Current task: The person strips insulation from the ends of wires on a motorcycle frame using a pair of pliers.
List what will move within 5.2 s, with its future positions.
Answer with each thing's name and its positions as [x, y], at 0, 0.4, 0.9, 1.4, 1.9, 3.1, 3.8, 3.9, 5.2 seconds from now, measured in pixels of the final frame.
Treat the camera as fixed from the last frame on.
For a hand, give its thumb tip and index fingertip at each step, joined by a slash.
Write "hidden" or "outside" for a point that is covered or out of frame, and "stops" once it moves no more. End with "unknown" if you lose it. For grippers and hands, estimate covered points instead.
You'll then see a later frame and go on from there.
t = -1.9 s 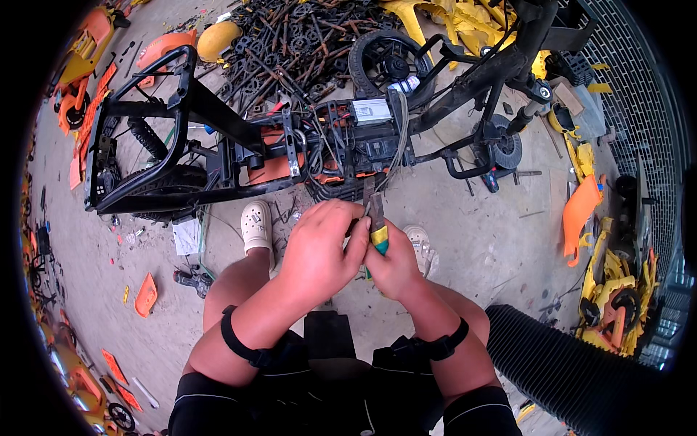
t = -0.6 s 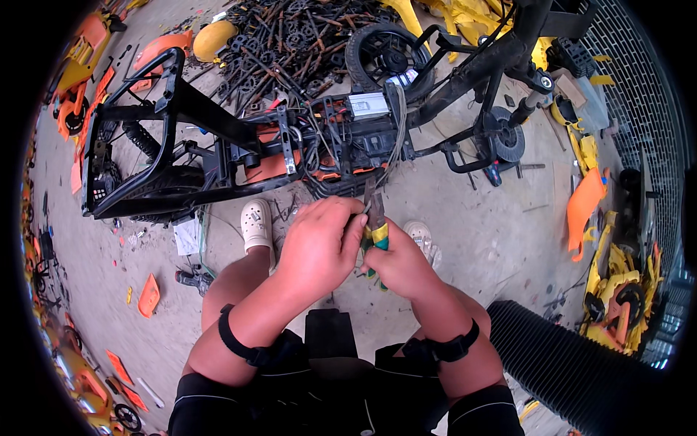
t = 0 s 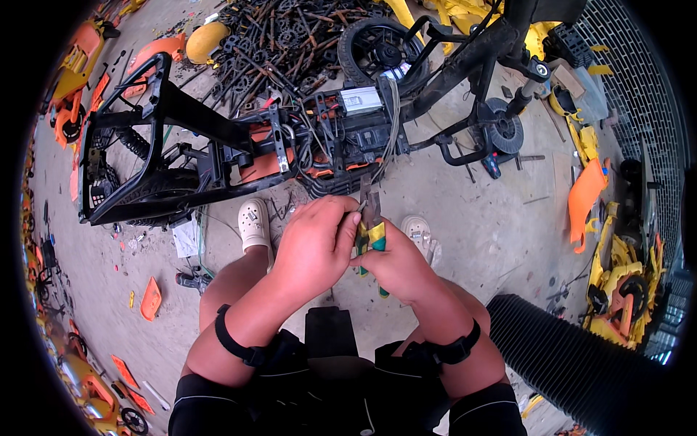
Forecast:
pliers with green and yellow handles: [372, 232] [370, 236] [391, 241] [366, 246] [367, 246] [424, 207] [367, 238] stops
thin dark wire: [358, 211] [354, 217] [342, 224] [348, 226] [347, 224] hidden [353, 218] [353, 219] hidden
left hand: [355, 220]/[352, 212] [353, 222]/[352, 223] [335, 230]/[335, 229] [341, 233]/[345, 224] [347, 233]/[345, 225] [341, 234]/[337, 242] [352, 224]/[346, 226] [352, 224]/[346, 227] [348, 220]/[339, 222]
right hand: [355, 255]/[349, 229] [359, 258]/[351, 233] [386, 265]/[379, 242] [354, 274]/[345, 250] [355, 273]/[351, 247] [406, 222]/[400, 213] [358, 260]/[351, 238] stops

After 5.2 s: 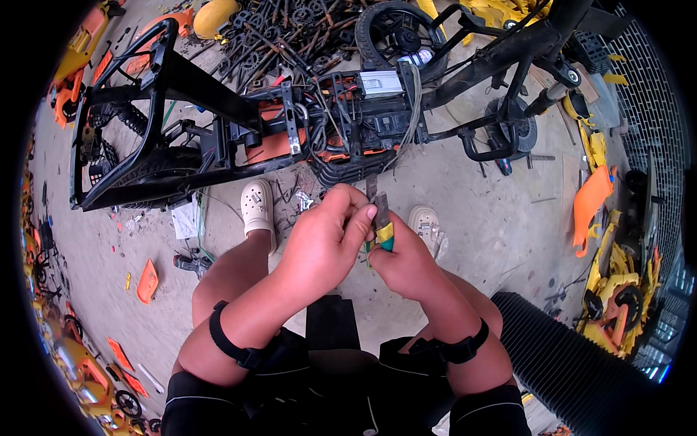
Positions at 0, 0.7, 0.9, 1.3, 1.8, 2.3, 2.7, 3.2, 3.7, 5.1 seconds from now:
pliers with green and yellow handles: [383, 232] [382, 229] [382, 231] [382, 231] [392, 231] [467, 210] [421, 228] [397, 236] [389, 233] [399, 234]
left hand: [371, 213]/[360, 214] [369, 209]/[356, 211] [369, 210]/[356, 211] [366, 209]/[356, 210] [375, 218]/[367, 213] [369, 223]/[361, 227] [367, 207]/[367, 212] [381, 215]/[379, 211] [377, 212]/[373, 204] [378, 220]/[376, 212]
right hand: [372, 252]/[366, 225] [353, 236]/[358, 224] [354, 236]/[359, 225] [355, 236]/[360, 226] [379, 240]/[373, 224] [448, 227]/[448, 206] [402, 248]/[401, 210] [390, 255]/[379, 221] [373, 254]/[371, 219] [383, 261]/[377, 225]

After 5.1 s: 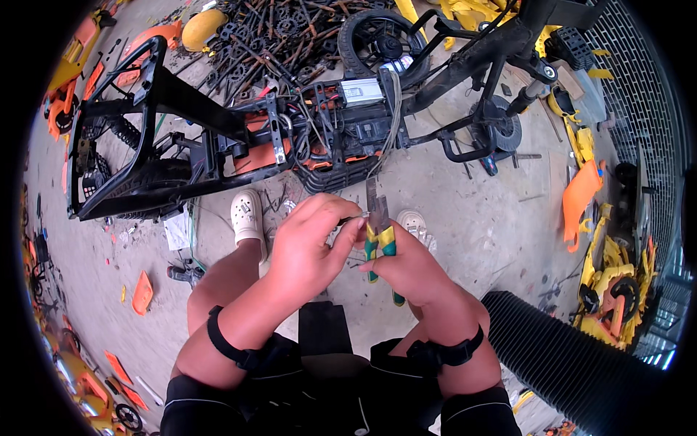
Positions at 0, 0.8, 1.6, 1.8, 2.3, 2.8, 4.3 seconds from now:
right hand: [367, 263]/[359, 228] [366, 266]/[361, 231] [370, 260]/[363, 228] [371, 258]/[365, 229] [371, 251]/[366, 234] [374, 248]/[368, 234] [381, 242]/[376, 227]

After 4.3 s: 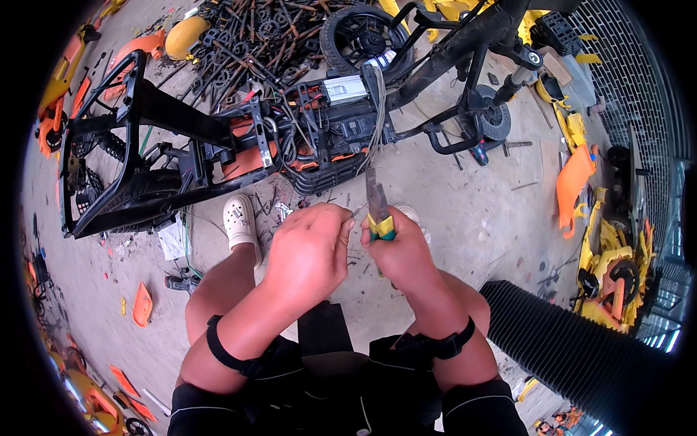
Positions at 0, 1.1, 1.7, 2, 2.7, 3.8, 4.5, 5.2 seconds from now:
pliers with green and yellow handles: [381, 226] [425, 211] [377, 235] [376, 234] [382, 226] [369, 229] [376, 228] [442, 197]
thin dark wire: [358, 211] [348, 209] [358, 214] [359, 210] [356, 209] [350, 206] [332, 194] [314, 183]
left hand: [348, 225]/[344, 223] [342, 214]/[337, 212] [359, 224]/[355, 216] [355, 220]/[352, 212] [343, 215]/[340, 214] [346, 216]/[343, 207] [348, 218]/[345, 212] [311, 192]/[306, 190]
right hand: [371, 239]/[364, 225] [423, 232]/[416, 208] [375, 255]/[366, 223] [376, 252]/[366, 222] [389, 237]/[381, 218] [367, 247]/[360, 217] [376, 239]/[368, 221] [428, 208]/[429, 193]

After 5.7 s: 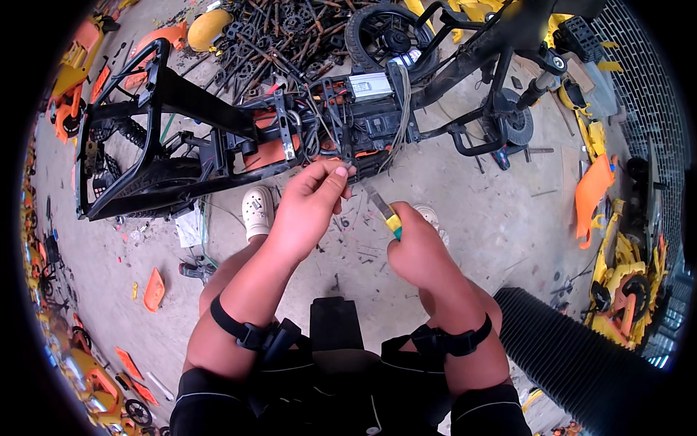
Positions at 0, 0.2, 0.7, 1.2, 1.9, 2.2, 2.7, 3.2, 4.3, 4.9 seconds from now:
pliers with green and yellow handles: [393, 222] [401, 210] [379, 212] [374, 211] [373, 208] [375, 206] [363, 217] [361, 225] [354, 219] [348, 219]
thin dark wire: [350, 171] [358, 173] [367, 185] [354, 167] [359, 182] [362, 180] hidden hidden [346, 185] [346, 188]
left hand: [344, 169]/[354, 174] [351, 175]/[361, 179] [365, 187]/[365, 190] [353, 173]/[350, 177] [357, 187]/[351, 189] [361, 184]/[356, 190] [351, 194]/[345, 198] [344, 204]/[338, 203] [337, 190]/[340, 178] [342, 195]/[341, 183]
right hand: [400, 240]/[391, 208] [403, 230]/[396, 200] [372, 229]/[366, 206] [373, 233]/[363, 205] [374, 225]/[368, 202] [363, 220]/[364, 203] [346, 222]/[347, 221] [343, 226]/[343, 231] [342, 247]/[337, 225] [336, 244]/[333, 224]

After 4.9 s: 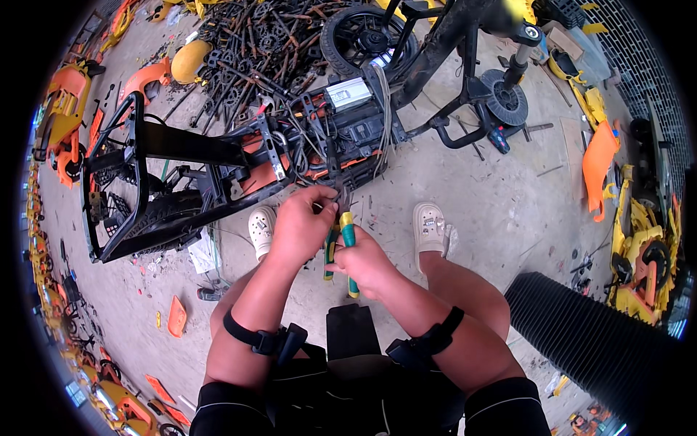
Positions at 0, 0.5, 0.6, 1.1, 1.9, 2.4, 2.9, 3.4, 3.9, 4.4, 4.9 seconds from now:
pliers with green and yellow handles: [343, 230] [344, 229] [346, 228] [347, 228] [361, 223] [348, 226] [350, 226] [348, 227] [352, 227] [352, 227] [345, 229]
left hand: [332, 209]/[331, 196] [331, 210]/[331, 199] [332, 209]/[332, 199] [331, 210]/[330, 202] [323, 211]/[318, 210] [332, 212]/[328, 202] [333, 215]/[331, 200] [330, 214]/[328, 201] [330, 216]/[327, 220] [328, 210]/[326, 208] [331, 210]/[328, 206]
right hand: [333, 256]/[329, 237] [335, 256]/[333, 238] [334, 254]/[335, 237] [328, 245]/[328, 236] [346, 239]/[348, 230] [335, 246]/[337, 235] [338, 246]/[337, 233] [329, 244]/[332, 232] [335, 240]/[336, 237] [339, 248]/[338, 233] [334, 252]/[332, 236]

